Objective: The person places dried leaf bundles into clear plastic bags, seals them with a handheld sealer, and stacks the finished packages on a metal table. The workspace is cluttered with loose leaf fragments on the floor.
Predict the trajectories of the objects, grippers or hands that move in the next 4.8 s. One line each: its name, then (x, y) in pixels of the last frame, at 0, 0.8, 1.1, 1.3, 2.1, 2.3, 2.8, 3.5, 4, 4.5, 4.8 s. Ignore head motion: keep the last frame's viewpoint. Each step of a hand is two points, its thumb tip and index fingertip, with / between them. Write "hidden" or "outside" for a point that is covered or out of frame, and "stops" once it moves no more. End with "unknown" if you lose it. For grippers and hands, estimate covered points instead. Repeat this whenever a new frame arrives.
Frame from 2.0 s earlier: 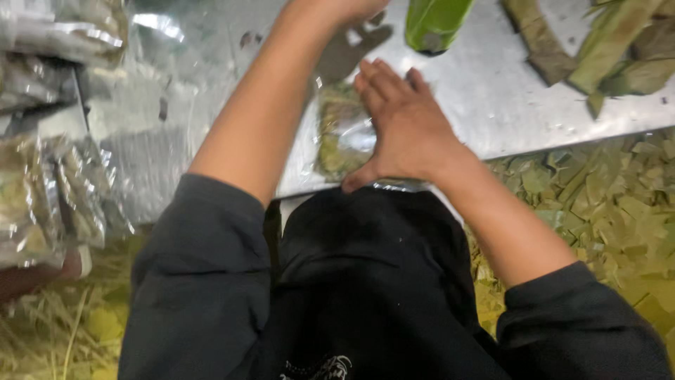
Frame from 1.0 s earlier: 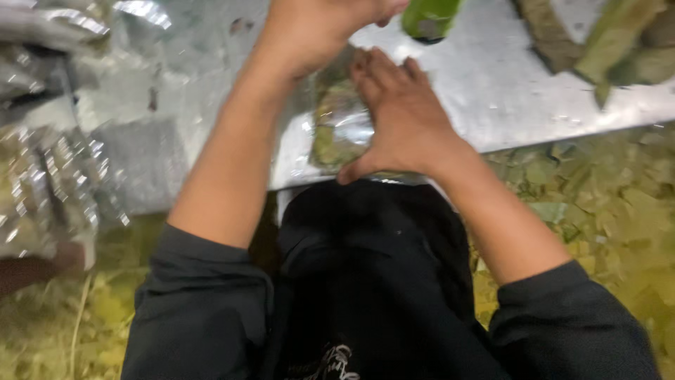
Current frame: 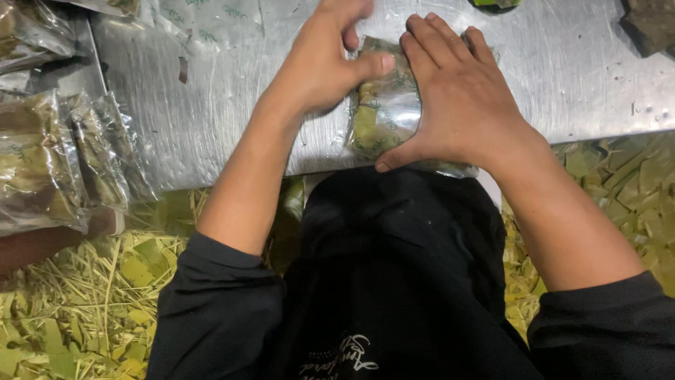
clear plastic bag of leaf-wrapped tupig: (406, 106) (407, 95) (438, 92) (450, 88) (424, 101) (424, 102) (398, 121) (403, 108) (395, 114) (391, 111) (373, 110)
left hand: (390, 64)/(380, 26) (380, 36)/(366, 46) unknown
right hand: (386, 172)/(410, 33) (374, 160)/(411, 17) (378, 161)/(408, 29) (379, 160)/(410, 27) (379, 158)/(414, 30) (378, 160)/(412, 31) (375, 160)/(411, 28) (369, 156)/(430, 24) (377, 165)/(427, 19) (382, 162)/(424, 17) (385, 163)/(422, 18)

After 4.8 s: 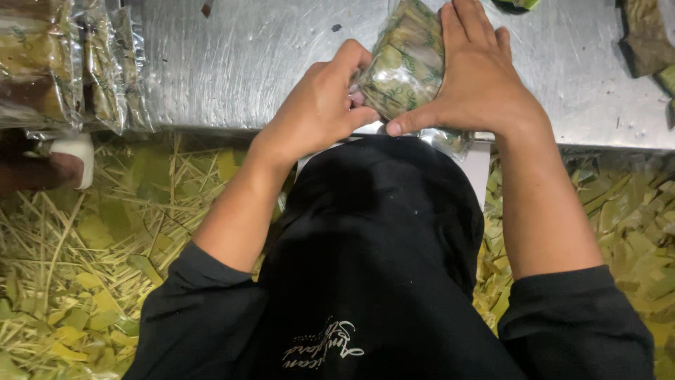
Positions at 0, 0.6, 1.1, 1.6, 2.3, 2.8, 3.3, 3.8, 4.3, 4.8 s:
clear plastic bag of leaf-wrapped tupig: (413, 74) (382, 92) (232, 55) outside outside outside outside outside outside hidden
clear plastic bag of leaf-wrapped tupig: hidden hidden hidden hidden hidden hidden outside (427, 111) (457, 93) (411, 74)
left hand: (375, 115)/(366, 69) (385, 70)/(372, 65) (312, 14)/outside unknown
right hand: (399, 141)/(453, 4) (412, 117)/outside (427, 98)/(485, 13) (509, 14)/outside (436, 75)/(472, 6) (439, 59)/(468, 16) (199, 170)/(200, 28) (439, 121)/(458, 45) (466, 103)/(485, 53) (446, 155)/(451, 127)

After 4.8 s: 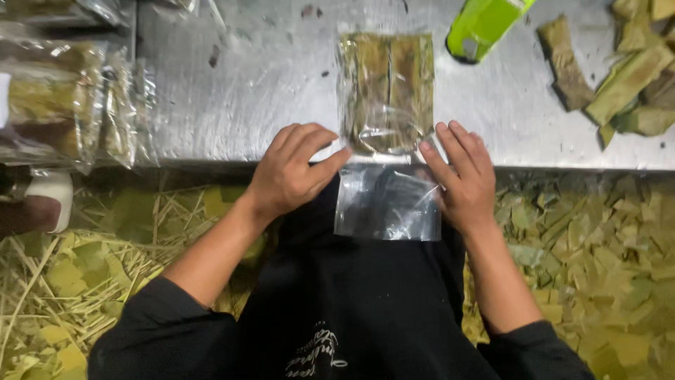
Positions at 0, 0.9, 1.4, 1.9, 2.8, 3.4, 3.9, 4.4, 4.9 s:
clear plastic bag of leaf-wrapped tupig: (387, 100) (394, 101) (382, 103) (408, 135) (394, 156) (393, 161) (398, 166) (399, 108) (389, 84)
left hand: (336, 169)/(347, 150) (360, 180)/(359, 170) (368, 173)/(370, 127) (368, 109)/(373, 97) (378, 146)/(377, 130) (395, 151)/(393, 126) (390, 181)/(394, 148) (381, 134)/(387, 106) (335, 163)/(342, 147)
right hand: (419, 170)/(422, 144) (419, 179)/(415, 167) (415, 169)/(427, 141) (413, 171)/(432, 104) (409, 155)/(409, 123) (404, 162)/(407, 138) (417, 158)/(419, 137) (415, 139)/(431, 110) (424, 158)/(420, 146)

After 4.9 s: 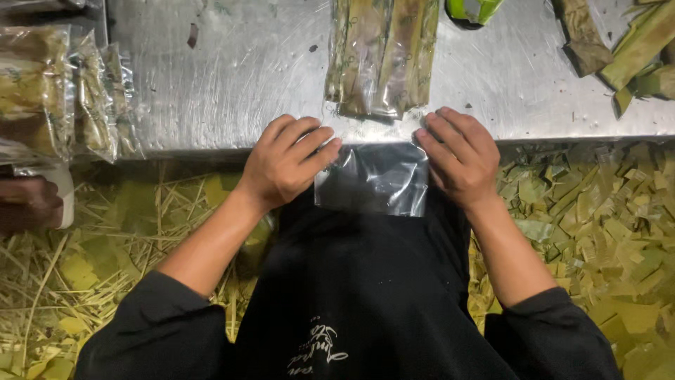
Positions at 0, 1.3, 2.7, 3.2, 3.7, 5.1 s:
clear plastic bag of leaf-wrapped tupig: (382, 65) (368, 73) (393, 98) (386, 102) (401, 107) (391, 100)
left hand: (330, 155)/(336, 139) (335, 53)/(323, 68) (360, 132)/(348, 133) outside outside (372, 5)/outside
right hand: (424, 142)/(419, 131) (429, 55)/(415, 79) (368, 149)/(409, 37) stops

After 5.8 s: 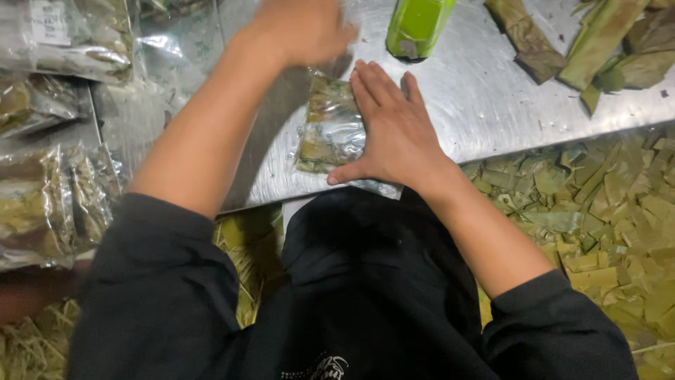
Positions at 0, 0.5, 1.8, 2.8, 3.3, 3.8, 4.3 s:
clear plastic bag of leaf-wrapped tupig: (348, 132) (361, 138) (358, 131) (361, 125) (332, 153) hidden hidden
right hand: (336, 185)/(360, 74) (336, 184)/(361, 73) (339, 182)/(371, 69) (366, 177)/(371, 68) (350, 195)/(339, 76) (353, 124)/(364, 74) (346, 122)/(353, 76)

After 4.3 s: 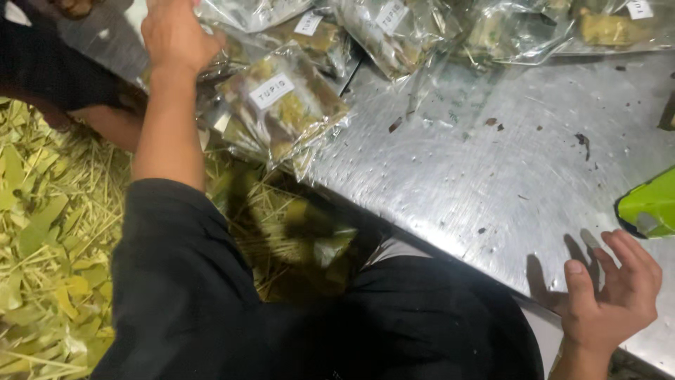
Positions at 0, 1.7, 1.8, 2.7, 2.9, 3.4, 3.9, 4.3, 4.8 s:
clear plastic bag of leaf-wrapped tupig: hidden (579, 238) (594, 248) (545, 244) (544, 252) (554, 277) (537, 278) (549, 274) (509, 273)
right hand: (571, 259)/(614, 238) (612, 248)/(639, 184) (609, 257)/(646, 210) (552, 259)/(568, 246) (556, 275)/(569, 247) (580, 279)/(586, 254) (609, 277)/(594, 260) (653, 280)/(610, 256) (625, 270)/(638, 258)

